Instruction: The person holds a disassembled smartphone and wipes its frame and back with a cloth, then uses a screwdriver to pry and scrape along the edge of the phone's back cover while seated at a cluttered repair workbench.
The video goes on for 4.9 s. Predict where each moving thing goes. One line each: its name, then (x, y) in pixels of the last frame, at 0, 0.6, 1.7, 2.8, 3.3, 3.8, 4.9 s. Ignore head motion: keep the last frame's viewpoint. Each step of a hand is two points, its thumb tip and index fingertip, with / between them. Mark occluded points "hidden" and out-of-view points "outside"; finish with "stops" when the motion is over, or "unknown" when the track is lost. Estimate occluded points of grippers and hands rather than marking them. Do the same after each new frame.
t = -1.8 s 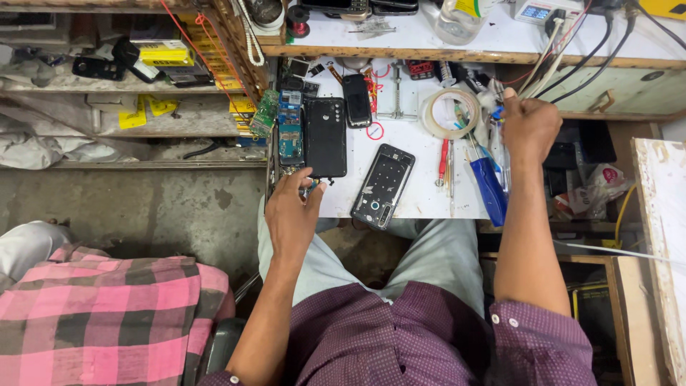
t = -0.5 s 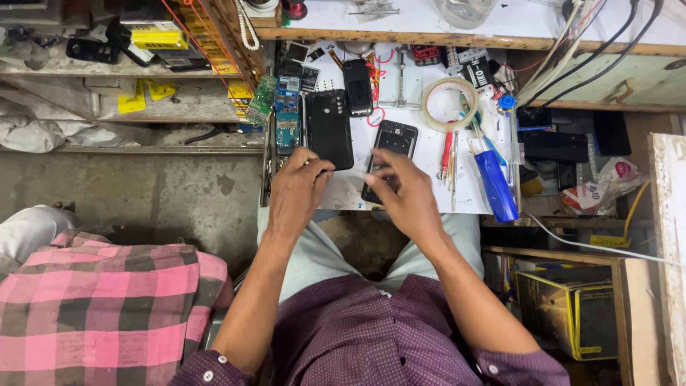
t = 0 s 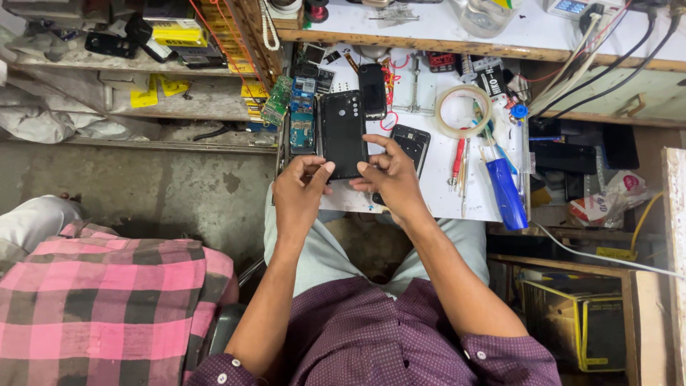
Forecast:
black phone back cover: (344, 134) (348, 131) (324, 110) (381, 127) (398, 137) (459, 119) (505, 115)
left hand: (328, 166)/(324, 163) (327, 166)/(328, 160) (316, 149)/(306, 144) (361, 167)/(354, 155) (379, 168)/(371, 159) (348, 158)/(348, 157) (323, 160)/(321, 160)
right hand: (361, 165)/(365, 138) (373, 168)/(376, 139) (355, 162)/(355, 134) (398, 154)/(399, 140) (411, 154)/(411, 160) (463, 149)/(465, 153) (405, 142)/(406, 127)

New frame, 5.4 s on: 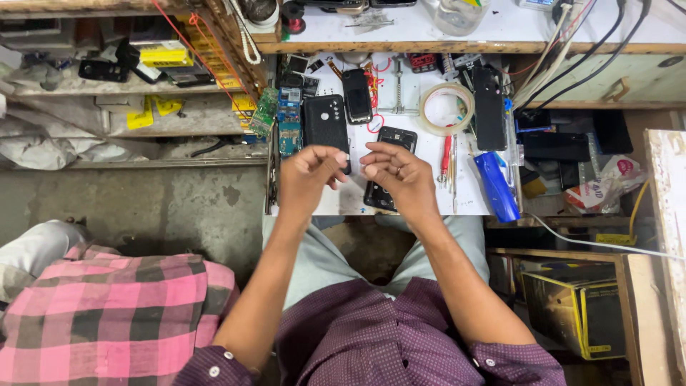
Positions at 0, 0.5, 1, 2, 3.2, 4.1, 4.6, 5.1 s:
smartphone with exposed back: (390, 163) (390, 163) (390, 163) (390, 163) (390, 163) (384, 183) (385, 191) (377, 195)
small SIM card tray: hidden (364, 160) (366, 164) (364, 170) (357, 178) (361, 213) (336, 208) (322, 202)
left hand: (342, 156)/(343, 156) (357, 170)/(361, 165) (358, 175)/(360, 169) (360, 179)/(361, 171) (352, 184)/(352, 180) (357, 215)/(358, 216) (331, 210)/(333, 211) (316, 205)/(319, 204)
right hand: (372, 170)/(370, 148) (371, 170)/(371, 149) (371, 171)/(370, 154) (376, 170)/(379, 151) (407, 178)/(407, 150) (393, 236)/(393, 186) (411, 213)/(384, 189) (398, 196)/(373, 184)

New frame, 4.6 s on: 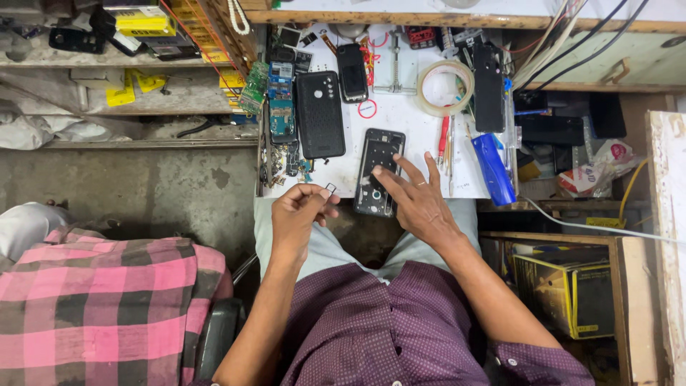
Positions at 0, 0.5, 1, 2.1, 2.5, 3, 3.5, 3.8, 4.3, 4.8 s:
smartphone with exposed back: (379, 173) (371, 177) (406, 147) (409, 180) (409, 179) (403, 187) (406, 195) (411, 176) (394, 161) (387, 166)
small SIM card tray: (329, 190) (314, 184) (331, 160) (388, 139) (384, 143) hidden hidden hidden hidden hidden
left hand: (324, 192)/(326, 194) (309, 187)/(312, 186) (323, 161)/(327, 159) (382, 142)/(386, 140) (378, 146)/(382, 143) (375, 156)/(364, 112) (384, 161)/(351, 99) (344, 128)/(321, 106) (343, 162)/(373, 161) (354, 188)/(364, 169)
right hand: (405, 196)/(379, 171) (393, 178)/(367, 166) (406, 146)/(428, 101) (410, 180)/(424, 122) (408, 179)/(428, 117) (400, 186)/(418, 126) (408, 192)/(415, 132) (410, 178)/(442, 110) (413, 166)/(403, 144) (419, 191)/(420, 143)

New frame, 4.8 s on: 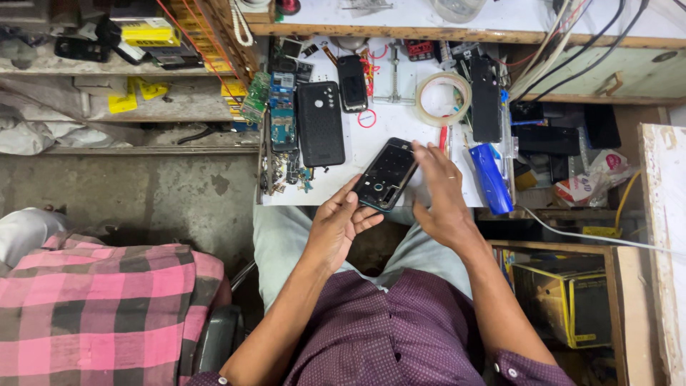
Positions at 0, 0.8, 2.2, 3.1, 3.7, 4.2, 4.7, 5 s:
black phone back cover: (485, 100) (485, 100) (485, 100) (453, 99) (346, 115) (326, 131) (305, 153) (305, 167)
smartphone with exposed back: (386, 175) (366, 156) (402, 157) (392, 160) stops
blue-handled screwdriver: (490, 178) (490, 178) (490, 178) (492, 178) (512, 169) (470, 208) (391, 240) (377, 225)
left hand: (353, 195)/(363, 177) (355, 161)/(319, 133) (405, 152)/(393, 126) (431, 124)/(423, 131) (314, 145)/(320, 141) (303, 151)/(300, 146) (292, 168)/(285, 157) (290, 183)/(286, 175)
right hand: (417, 199)/(418, 152) (387, 196)/(388, 118) (422, 194)/(437, 171) (478, 187)/(497, 168) (504, 172)/(521, 158) (461, 210)/(464, 182) (373, 234)/(373, 217) (363, 233)/(370, 214)

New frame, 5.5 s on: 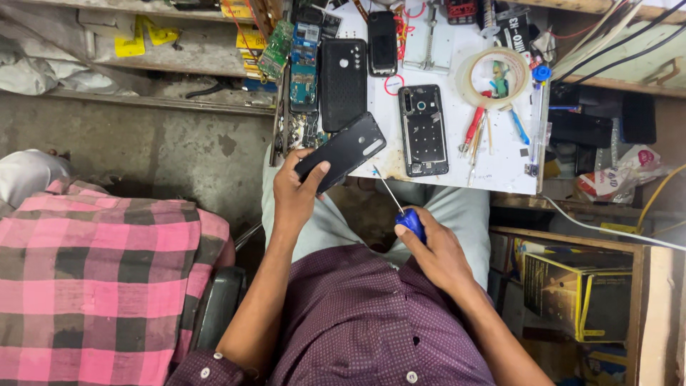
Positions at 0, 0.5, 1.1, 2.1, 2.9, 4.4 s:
right hand: (400, 227)/(406, 212) (392, 223)/(407, 206) (391, 223)/(407, 203) (403, 216)/(424, 196) (405, 217)/(423, 201) (401, 216)/(417, 197)

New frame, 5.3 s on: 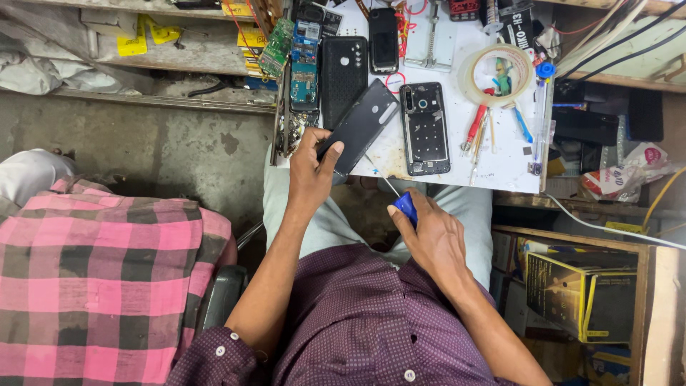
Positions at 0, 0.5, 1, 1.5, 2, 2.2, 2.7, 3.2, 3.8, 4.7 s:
black phone back cover: (357, 127) (356, 125) (344, 143) (346, 144) (344, 145) (344, 145) (344, 146) (343, 144) (344, 126) (354, 107)
blue-handled screwdriver: (406, 209) (419, 214) (411, 226) (399, 220) (393, 214) (391, 206) (389, 211) (391, 216) (393, 206) (397, 190)
left hand: (341, 144)/(332, 140) (340, 148)/(330, 145) (343, 154)/(335, 154) (343, 152)/(332, 151) (343, 155)/(330, 152) (344, 156)/(334, 153) (343, 156)/(332, 153) (342, 156)/(332, 153) (348, 145)/(338, 137) (358, 135)/(339, 111)
right hand: (394, 208)/(410, 191) (406, 212)/(419, 198) (400, 228)/(412, 214) (387, 220)/(399, 209) (381, 213)/(393, 204) (380, 208)/(392, 197) (378, 210)/(390, 202) (381, 217)/(390, 211) (383, 208)/(392, 194) (389, 193)/(399, 175)

